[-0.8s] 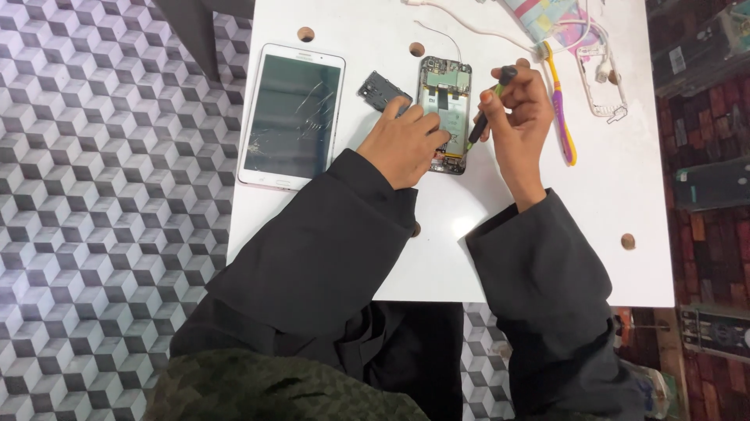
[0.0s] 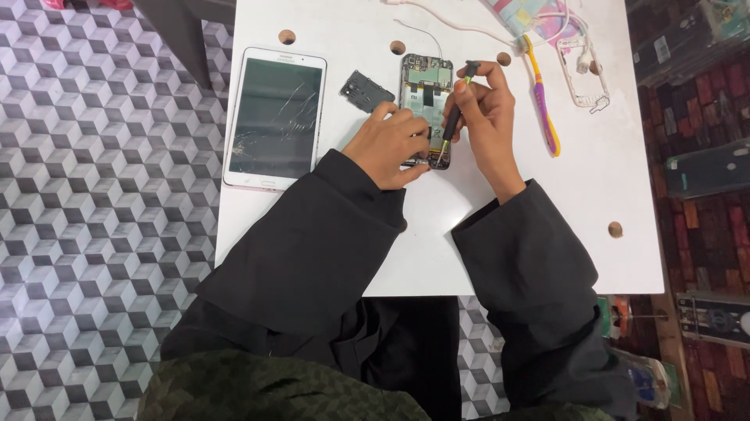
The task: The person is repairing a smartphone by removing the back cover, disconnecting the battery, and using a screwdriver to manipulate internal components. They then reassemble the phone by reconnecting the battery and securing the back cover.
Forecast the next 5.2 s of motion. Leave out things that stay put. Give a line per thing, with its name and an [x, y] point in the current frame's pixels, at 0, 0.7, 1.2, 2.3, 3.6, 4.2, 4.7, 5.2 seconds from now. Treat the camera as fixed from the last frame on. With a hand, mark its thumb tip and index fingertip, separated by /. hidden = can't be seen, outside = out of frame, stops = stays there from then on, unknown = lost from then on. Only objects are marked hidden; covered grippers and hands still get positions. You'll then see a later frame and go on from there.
black and green screwdriver: [456, 112] [480, 96] [477, 98] [470, 98] [468, 99] [470, 96] [468, 99] [462, 101]
small circuit board: [422, 161] [429, 161] [430, 164] [356, 81] [335, 90] stops
left hand: [425, 171]/[418, 157] [424, 170]/[418, 155] [428, 164]/[420, 157] [354, 81]/[350, 80] [322, 72]/[316, 70] outside outside outside
right hand: [462, 82]/[463, 77] [495, 64]/[493, 66] [490, 66]/[489, 70] [475, 71]/[480, 61] [473, 70]/[476, 62] [476, 68]/[479, 58] [472, 71]/[475, 59] [466, 73]/[466, 69]

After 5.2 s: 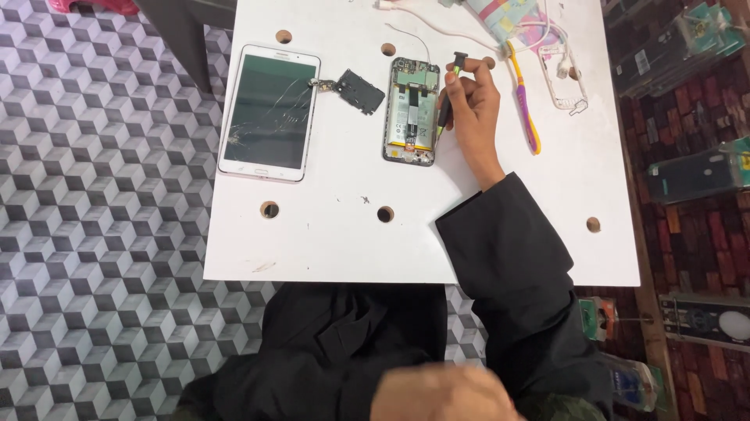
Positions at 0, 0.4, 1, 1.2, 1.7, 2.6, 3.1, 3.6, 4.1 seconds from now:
black and green screwdriver: [448, 101] [441, 101] [443, 102] [440, 109] [437, 114] [421, 139] [394, 146] [415, 132] [426, 114]
left hand: outside [421, 151]/[423, 129] [413, 146]/[417, 142] [410, 147]/[414, 140] [411, 148]/[414, 137] [406, 153]/[411, 118] [408, 149]/[405, 123] [400, 148]/[408, 127] [397, 139]/[408, 118]
right hand: [451, 73]/[451, 71] [445, 79]/[447, 78] [456, 80]/[452, 81] [448, 95]/[447, 91] [424, 107]/[426, 114] [405, 139]/[413, 141] [376, 154]/[402, 145] [381, 143]/[410, 135] [402, 117]/[408, 122]

